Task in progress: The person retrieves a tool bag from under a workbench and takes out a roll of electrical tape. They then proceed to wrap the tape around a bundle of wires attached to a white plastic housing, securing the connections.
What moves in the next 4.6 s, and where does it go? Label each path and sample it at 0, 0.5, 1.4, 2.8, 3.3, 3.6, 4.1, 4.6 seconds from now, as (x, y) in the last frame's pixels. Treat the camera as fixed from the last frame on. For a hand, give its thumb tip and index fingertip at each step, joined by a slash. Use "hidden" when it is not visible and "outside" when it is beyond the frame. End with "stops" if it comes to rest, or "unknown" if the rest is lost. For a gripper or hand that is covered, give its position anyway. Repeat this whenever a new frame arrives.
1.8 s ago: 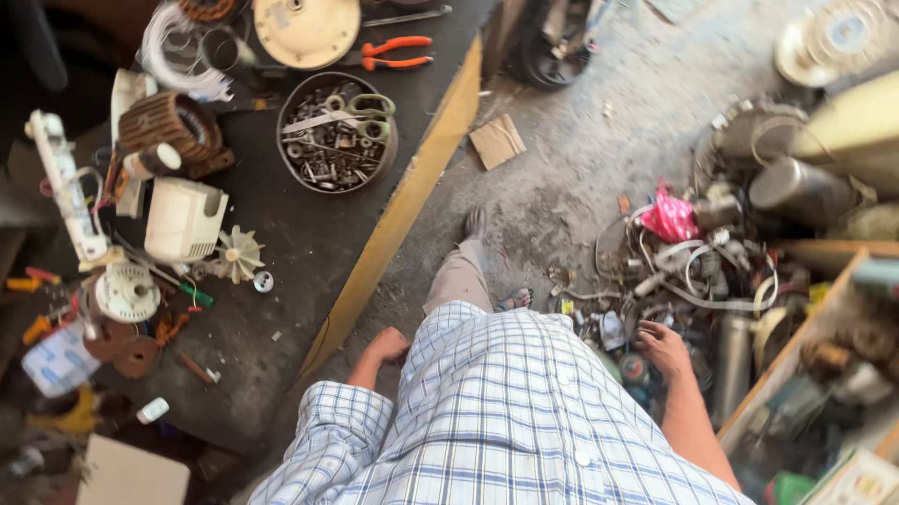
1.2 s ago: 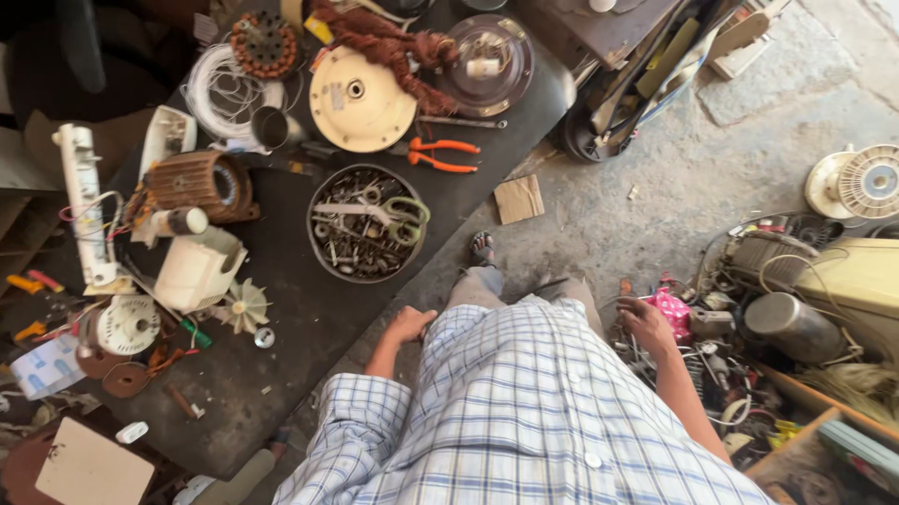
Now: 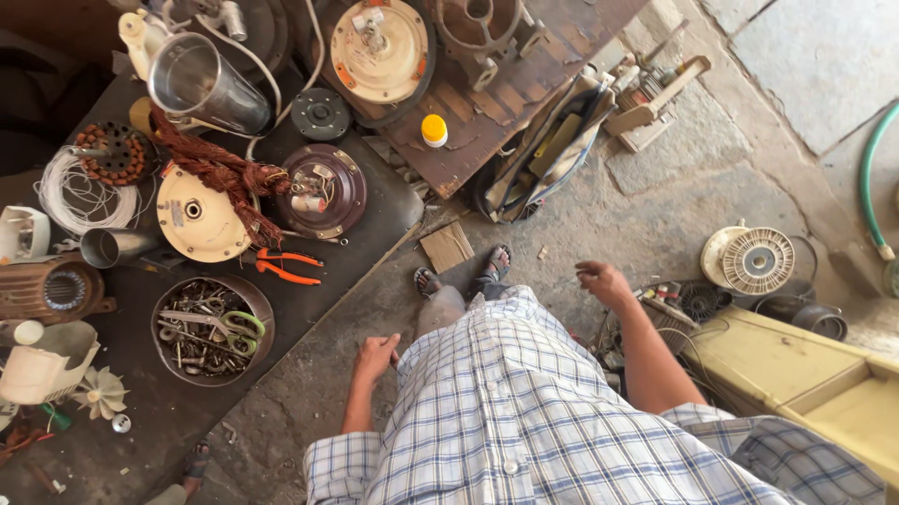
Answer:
beige canvas tool bag with blue trim: (545, 147) (545, 147) (545, 147) (574, 180) (566, 189) (568, 185) (562, 198) (563, 193)
left hand: (403, 327)/(400, 353) (414, 283)/(409, 286) (468, 232)/(476, 202) (519, 167)/(518, 141) stops
right hand: (571, 271)/(566, 258) (567, 288)/(561, 277) (551, 316)/(549, 304) (558, 165)/(563, 171) (522, 193)/(514, 196) (528, 178)/(530, 178) (559, 196)/(567, 192) (540, 159)/(557, 144)

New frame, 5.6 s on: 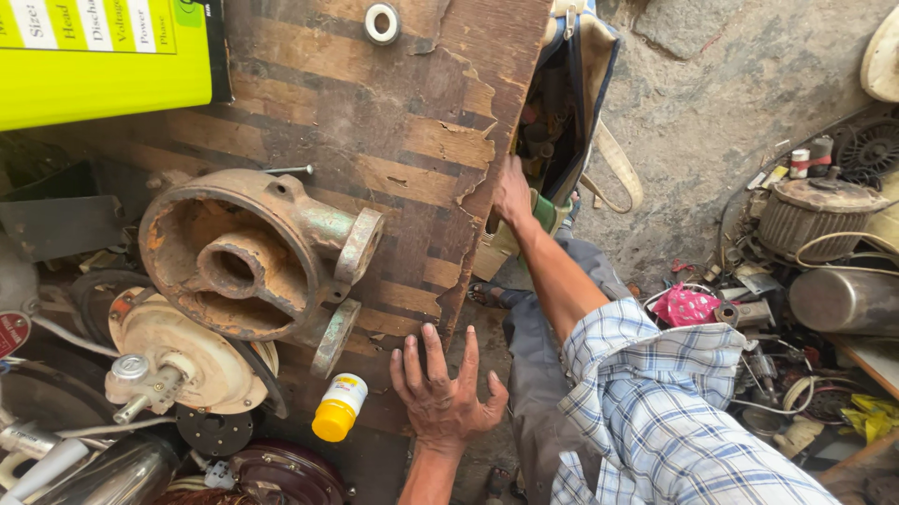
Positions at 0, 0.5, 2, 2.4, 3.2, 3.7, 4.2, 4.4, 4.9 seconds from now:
beige canvas tool bag with blue trim: (562, 126) (550, 129) (583, 106) (580, 114) (599, 168) (649, 234) (763, 472) outside outside
left hand: (490, 370)/(470, 328) (491, 371)/(469, 330) (488, 372)/(468, 330) (488, 370)/(468, 330) (489, 378)/(462, 329) (485, 402)/(445, 356) (709, 500)/(743, 494) outside outside
right hand: (479, 177)/(496, 148) (454, 221)/(452, 203) (470, 189)/(472, 169) (480, 203)/(482, 195) (544, 299)/(550, 298) (682, 302)/(722, 279) (873, 478)/(877, 424) outside/(730, 477) outside

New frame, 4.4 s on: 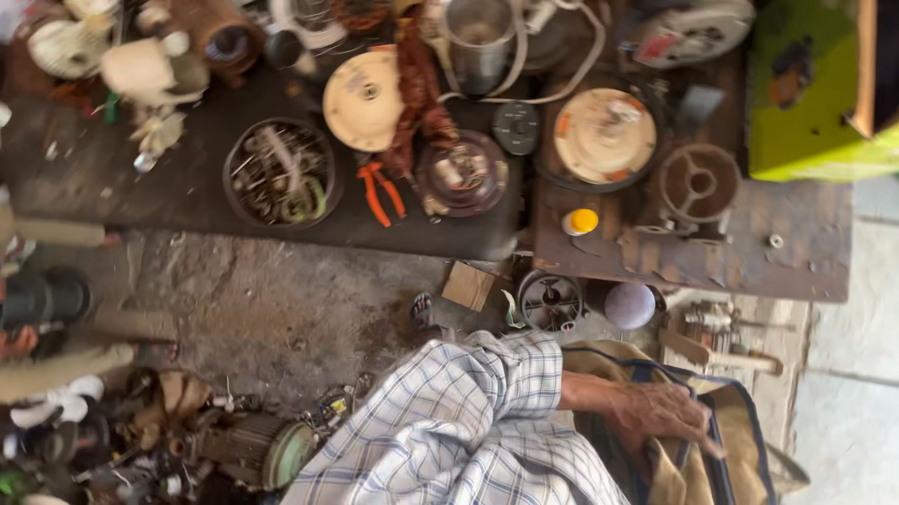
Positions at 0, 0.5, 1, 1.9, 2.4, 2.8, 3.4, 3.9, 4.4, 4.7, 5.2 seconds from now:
beige canvas tool bag with blue trim: (674, 435) (558, 404) (226, 173) (210, 165) (209, 160) (246, 168) (244, 162) (219, 158) (221, 167) (198, 149) (216, 152)
roll of black electrical tape: hidden hidden hidden hidden hidden hidden hidden hidden (159, 111) (276, 95) hidden
left hand: (645, 466)/(722, 450) (523, 391)/(547, 390) (173, 136)/(122, 92) (156, 253)/(171, 225) (119, 185)/(117, 143) (109, 193)/(106, 144) (111, 194)/(109, 147) (107, 194)/(101, 150) (120, 189)/(94, 173) (116, 191)/(113, 198) (92, 171)/(93, 175)
right hand: (702, 423)/(710, 412) (517, 382)/(520, 361) (301, 321)/(303, 293) (232, 162)/(218, 143) (206, 169)/(202, 163) (225, 174)/(228, 173) (217, 179)/(212, 178) (214, 170)/(214, 169) (165, 126)/(159, 88) (241, 117)/(263, 81) (318, 145)/(366, 144)

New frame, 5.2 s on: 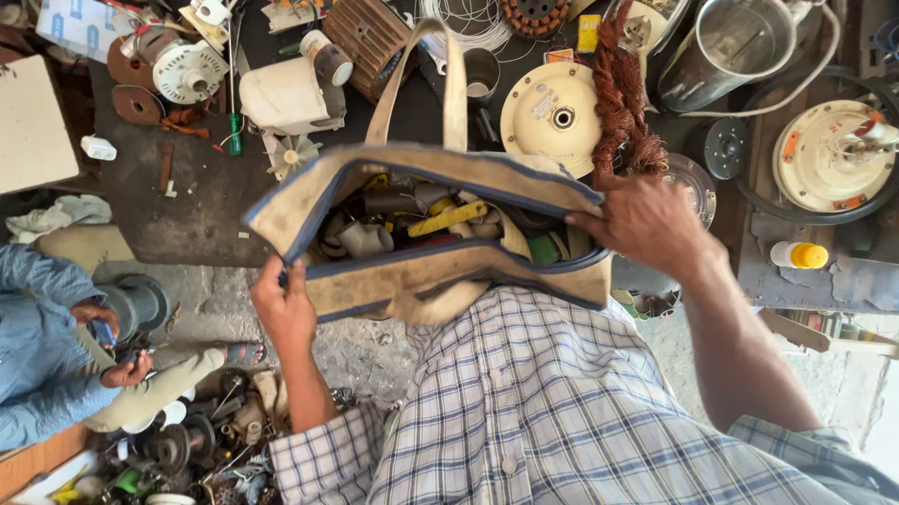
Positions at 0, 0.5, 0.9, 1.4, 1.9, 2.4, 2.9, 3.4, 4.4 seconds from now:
beige canvas tool bag with blue trim: (442, 231) (523, 201) (546, 202) (529, 194) (569, 170) (569, 170) (569, 170) hidden hidden
roll of black electrical tape: hidden hidden hidden hidden (208, 358) (12, 438) outside outside outside
left hand: (298, 259)/(296, 261) (324, 251)/(320, 250) (356, 254)/(337, 195) (397, 286)/(353, 237) (174, 408)/(92, 366) (41, 443)/outside outside outside outside
right hand: (574, 224)/(617, 212) (707, 183)/(744, 175) (722, 147)/(750, 151) (667, 192)/(637, 137) (210, 352)/(170, 340) (27, 424)/outside outside outside outside

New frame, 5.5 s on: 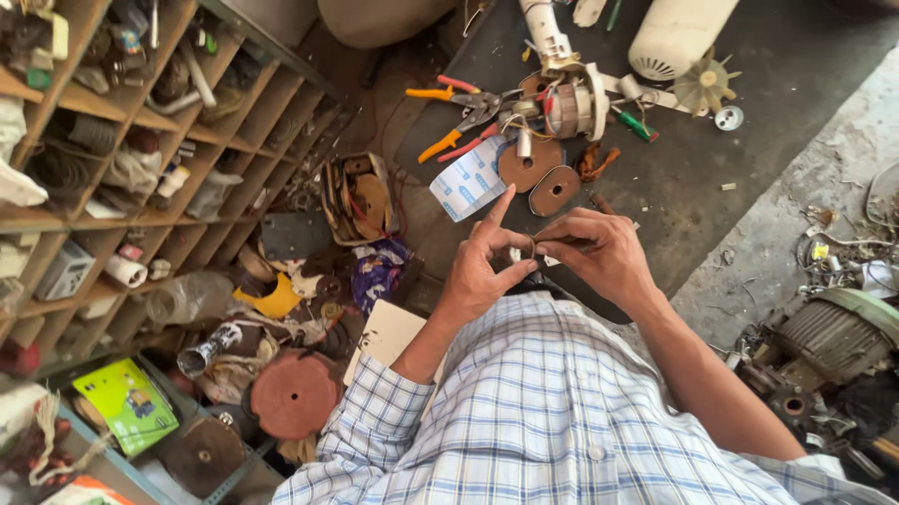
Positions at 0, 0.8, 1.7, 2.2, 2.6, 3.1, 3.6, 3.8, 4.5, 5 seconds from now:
roll of black electrical tape: (521, 254) (435, 188) (431, 88) (441, 35) outside outside outside outside outside outside
left hand: (534, 267)/(508, 187) (441, 199)/(444, 119) (434, 97)/(456, 16) (439, 44)/outside outside outside outside outside outside outside
right hand: (541, 251)/(541, 238) (457, 180)/(461, 177) (446, 88)/(455, 78) (465, 40)/(467, 39) outside outside outside outside outside/(462, 11) outside

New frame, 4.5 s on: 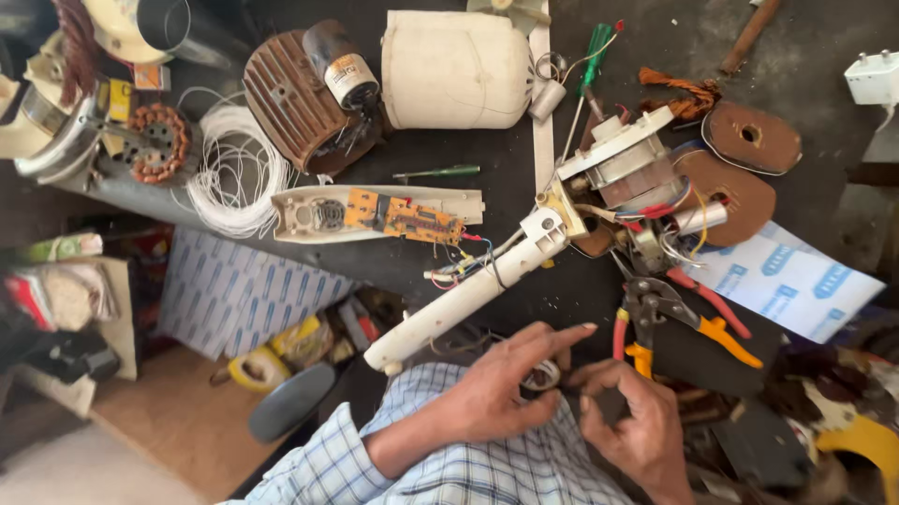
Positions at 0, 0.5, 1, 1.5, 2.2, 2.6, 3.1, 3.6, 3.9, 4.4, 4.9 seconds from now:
roll of black electrical tape: (538, 377) (441, 423) (383, 419) (380, 417) (231, 362) (279, 321) (344, 266) (413, 208) stops
bundle of wires on the white plastic housing: (457, 269) (457, 269) (457, 269) (457, 269) (457, 269) (457, 269) (457, 269) (456, 259) (459, 244) stops
left hand: (552, 402)/(590, 322) (448, 458)/(472, 407) (384, 448)/(398, 398) (374, 450)/(388, 393) (254, 355)/(223, 322) (371, 250)/(371, 213) (426, 229)/(434, 196) (428, 286)/(427, 242) (427, 270)/(420, 219) (434, 275)/(436, 221) (439, 266)/(434, 216)
right hand: (582, 395)/(593, 387) (492, 428)/(500, 420) (387, 449)/(409, 416) (393, 436)/(398, 422) outside (490, 425)/(494, 414) (523, 420)/(525, 410) (443, 358)/(445, 346) (436, 343)/(441, 332) (458, 304)/(465, 305) (443, 303)/(447, 286)

